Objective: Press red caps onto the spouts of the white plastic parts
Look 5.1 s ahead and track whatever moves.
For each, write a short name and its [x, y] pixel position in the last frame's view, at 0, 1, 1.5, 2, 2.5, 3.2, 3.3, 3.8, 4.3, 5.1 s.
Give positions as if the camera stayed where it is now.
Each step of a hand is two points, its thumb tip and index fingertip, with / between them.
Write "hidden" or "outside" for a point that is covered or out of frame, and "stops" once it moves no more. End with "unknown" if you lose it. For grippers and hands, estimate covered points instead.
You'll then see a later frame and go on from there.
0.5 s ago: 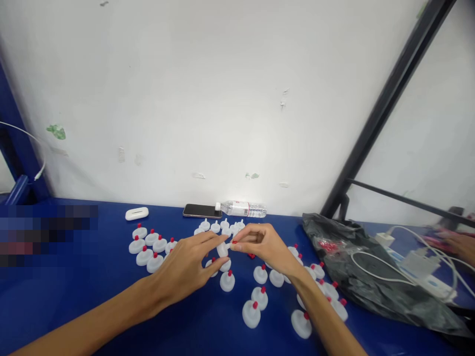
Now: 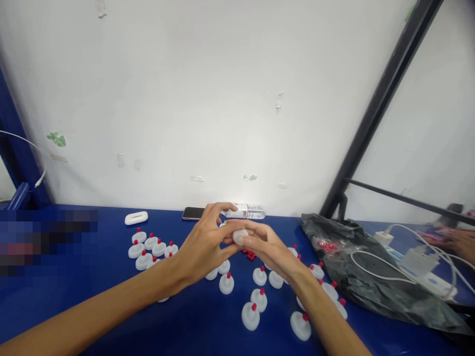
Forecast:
white plastic spout part: [240, 236] [236, 260] stops
white plastic spout part: hidden [214, 230] [225, 230] [233, 235] [241, 228] [233, 231] [234, 238] [227, 246] [225, 250] [225, 251]
small red cap: hidden hidden hidden [248, 220] [246, 222] hidden hidden hidden hidden [227, 244]
small red cap: hidden hidden hidden hidden hidden hidden hidden hidden [257, 230] [249, 223]
left hand: [240, 238]/[247, 228] [211, 243]/[211, 236] [225, 238]/[229, 228] [237, 243]/[237, 233] [250, 233]/[254, 228] [242, 231]/[243, 229] [242, 236]/[243, 233] [237, 249]/[241, 246] [227, 250]/[229, 254] unknown
right hand: [240, 236]/[229, 222] [237, 237]/[236, 244] [257, 255]/[254, 257] [252, 222]/[247, 221] [245, 225]/[245, 224] [255, 222]/[252, 223] [256, 227]/[255, 231] [257, 252]/[257, 254] [258, 232]/[255, 235] [250, 226]/[246, 217]

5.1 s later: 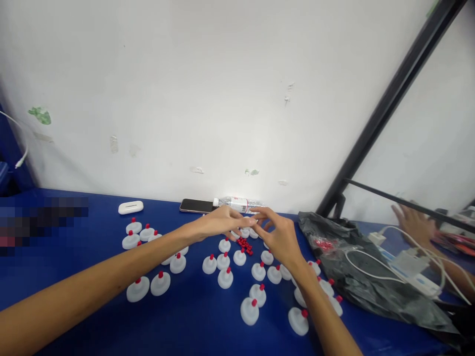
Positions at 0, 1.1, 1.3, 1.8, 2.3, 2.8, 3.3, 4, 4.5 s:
white plastic spout part: [246, 223] [255, 232] [261, 233] [263, 226] hidden hidden hidden hidden hidden
right hand: [252, 222]/[248, 212] [255, 229]/[254, 229] [259, 228]/[261, 232] [266, 222]/[264, 225] [250, 237]/[250, 240] [254, 253]/[250, 254] [253, 233]/[246, 228] [249, 222]/[252, 219] [251, 218]/[251, 215]

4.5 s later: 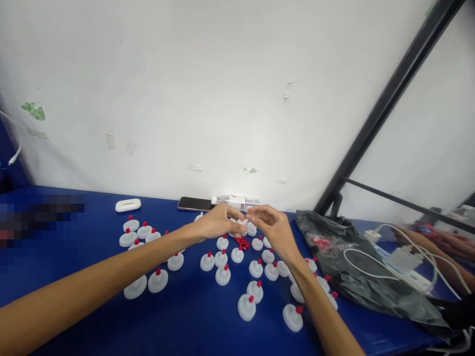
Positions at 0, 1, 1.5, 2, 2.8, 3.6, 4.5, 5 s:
white plastic spout part: [241, 222] [239, 222] [244, 221] [267, 230] hidden hidden hidden hidden
white plastic spout part: hidden hidden hidden [233, 227] [230, 236] [240, 215] stops
small red cap: hidden hidden hidden hidden hidden [251, 212] [251, 213] [265, 210]
left hand: [253, 232]/[249, 229] [250, 221]/[251, 221] [254, 224]/[253, 220] [235, 228]/[240, 226] [231, 230]/[232, 235] [254, 218]/[248, 217] [261, 222]/[254, 224] [256, 224]/[254, 226]
right hand: [249, 216]/[249, 213] [243, 226]/[242, 214] [243, 221]/[240, 220] [264, 221]/[267, 222] [248, 241]/[245, 244] [249, 215]/[249, 214] [248, 217]/[247, 217] [248, 219]/[246, 219]

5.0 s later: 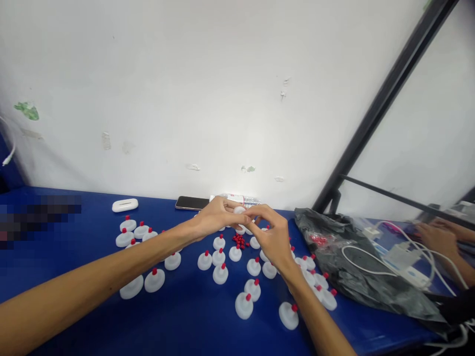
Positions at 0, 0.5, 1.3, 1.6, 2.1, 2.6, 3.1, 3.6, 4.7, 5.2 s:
white plastic spout part: [240, 212] [268, 209] hidden hidden hidden hidden hidden hidden hidden hidden
white plastic spout part: hidden hidden [220, 228] [220, 227] [221, 226] [229, 224] [235, 218] [235, 220] [221, 237] hidden
small red cap: [262, 208] [273, 206] hidden hidden hidden hidden hidden hidden hidden hidden
left hand: [252, 222]/[251, 224] [232, 219]/[236, 215] [223, 223]/[221, 223] [225, 223]/[221, 222] [220, 231]/[224, 222] [234, 231]/[235, 226] [248, 217]/[249, 217] [242, 219]/[244, 219] [236, 225]/[230, 229] [240, 225]/[241, 217]
right hand: [245, 217]/[243, 218] [273, 207]/[271, 206] [250, 225]/[247, 226] [240, 235]/[238, 237] [244, 239]/[241, 245] [244, 216]/[240, 217] [243, 216]/[240, 215] [242, 218]/[239, 214] [253, 224]/[246, 219] [255, 219]/[252, 218]

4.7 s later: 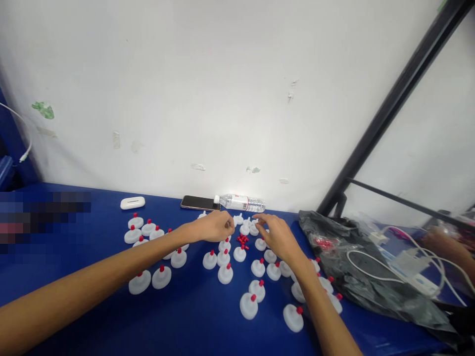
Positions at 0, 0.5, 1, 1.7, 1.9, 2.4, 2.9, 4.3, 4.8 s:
white plastic spout part: hidden [236, 219] [246, 218] [244, 218] [244, 218] [251, 214] [256, 234] hidden hidden
white plastic spout part: hidden hidden hidden hidden hidden hidden [222, 218] [223, 212] [234, 218]
small red cap: hidden hidden hidden hidden hidden hidden hidden [252, 241] [243, 222]
left hand: [241, 225]/[235, 229] [246, 226]/[246, 217] [251, 228]/[251, 216] [258, 220]/[261, 218] [258, 221]/[257, 222] [251, 209]/[250, 210] [208, 220]/[206, 212] [227, 222]/[222, 219] [232, 224]/[237, 217]
right hand: [257, 225]/[251, 220] [259, 220]/[256, 219] [256, 213]/[254, 211] [247, 220]/[245, 219] [246, 220]/[243, 219] [255, 214]/[253, 213] [254, 231]/[252, 227] [254, 241]/[252, 244] [245, 223]/[242, 226]

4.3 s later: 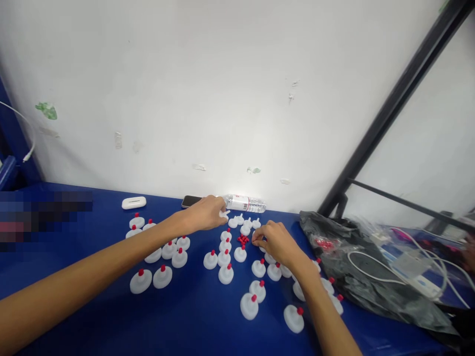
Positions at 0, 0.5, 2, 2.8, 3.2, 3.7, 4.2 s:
white plastic spout part: [223, 213] [235, 218] [238, 221] [230, 210] [227, 210] [213, 229] [214, 232]
small red cap: [253, 241] [243, 222] [246, 222] hidden hidden hidden hidden
left hand: [227, 222]/[223, 220] [232, 224]/[237, 217] [242, 227]/[244, 225] [240, 218]/[237, 210] [237, 221]/[236, 212] [226, 232]/[224, 230] [215, 213]/[212, 207]
right hand: [255, 241]/[253, 245] [246, 224]/[242, 226] [245, 223]/[244, 223] [254, 220]/[247, 218] [252, 237]/[248, 239] [249, 239]/[245, 239] [249, 236]/[245, 235]

